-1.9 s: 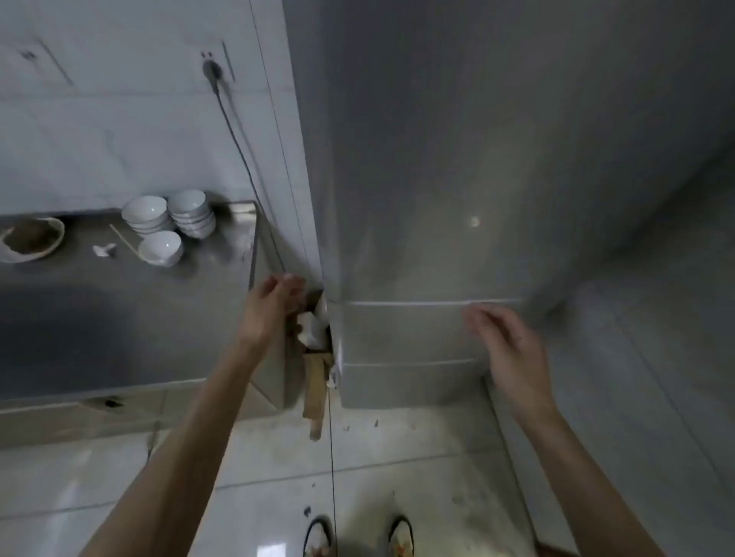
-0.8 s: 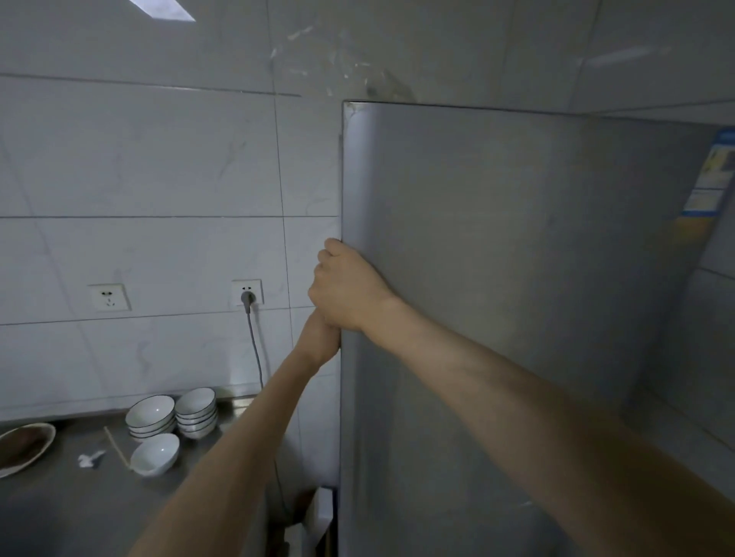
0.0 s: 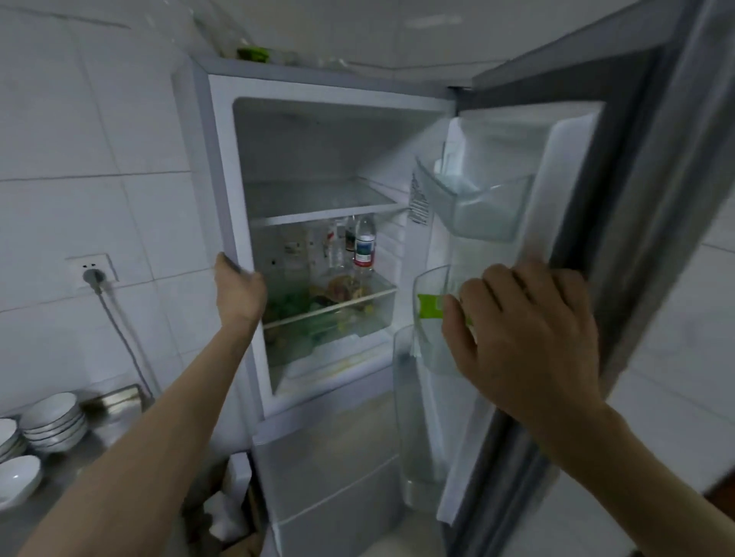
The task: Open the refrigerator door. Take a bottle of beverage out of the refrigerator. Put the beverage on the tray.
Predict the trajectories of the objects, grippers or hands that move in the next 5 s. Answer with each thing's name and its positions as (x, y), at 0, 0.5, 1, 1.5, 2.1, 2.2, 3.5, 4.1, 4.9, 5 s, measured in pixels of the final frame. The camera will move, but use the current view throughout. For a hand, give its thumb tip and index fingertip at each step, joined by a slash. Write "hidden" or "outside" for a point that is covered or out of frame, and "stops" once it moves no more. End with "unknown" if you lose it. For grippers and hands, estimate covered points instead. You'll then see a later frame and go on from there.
silver upper refrigerator door: (528, 299) (584, 304) (573, 288) (526, 230) (526, 230) (526, 230) hidden hidden hidden hidden
clear water bottle with red cap: (364, 243) (364, 243) (364, 243) (364, 243) (363, 240) (362, 241) outside hidden hidden hidden
left hand: (255, 272)/(232, 258) (266, 273)/(216, 260) (364, 291)/(358, 283) (380, 239)/(365, 238) (379, 233)/(350, 228) (380, 235)/(351, 230) outside unknown
right hand: (458, 285)/(482, 311) (536, 306)/(561, 334) (540, 280)/(578, 280) (446, 225)/(465, 200) (466, 231)/(476, 203) (468, 230)/(474, 205) outside outside unknown

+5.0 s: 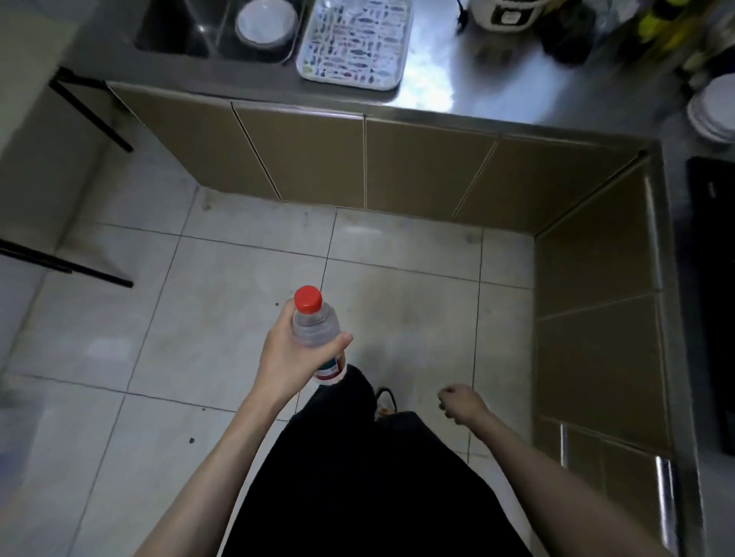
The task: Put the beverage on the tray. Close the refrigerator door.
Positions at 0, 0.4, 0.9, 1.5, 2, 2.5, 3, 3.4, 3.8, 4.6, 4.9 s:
clear water bottle with red cap: (318, 334) (316, 150) outside outside outside outside hidden hidden hidden hidden hidden
left hand: (348, 344)/(323, 316) (339, 149)/(317, 143) outside outside outside (334, 11)/(336, 14) (435, 136)/(428, 143) (474, 267)/(468, 262) (524, 380)/(521, 377) outside outside
right hand: (447, 406)/(446, 414) (415, 216)/(412, 222) (448, 163)/(446, 158) (403, 61)/(403, 70) (394, 78)/(391, 79) (394, 79)/(388, 85) (370, 238)/(366, 233) (359, 345)/(357, 339) (438, 502)/(430, 486) outside outside

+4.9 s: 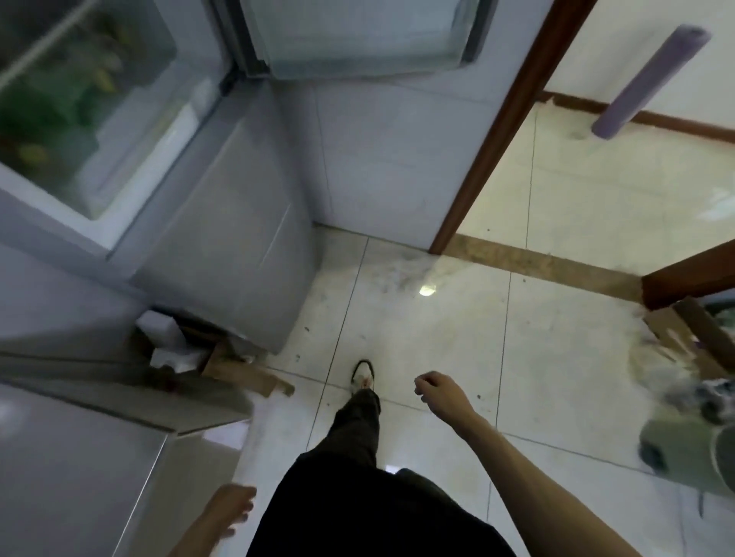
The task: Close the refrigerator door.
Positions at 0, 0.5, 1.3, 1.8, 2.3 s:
silver upper refrigerator door: (362, 29) outside outside outside outside
left hand: (255, 497)/(252, 506) (412, 62)/(405, 35) (378, 135)/(366, 109) outside outside
right hand: (420, 384)/(416, 392) (497, 264)/(494, 272) outside outside outside

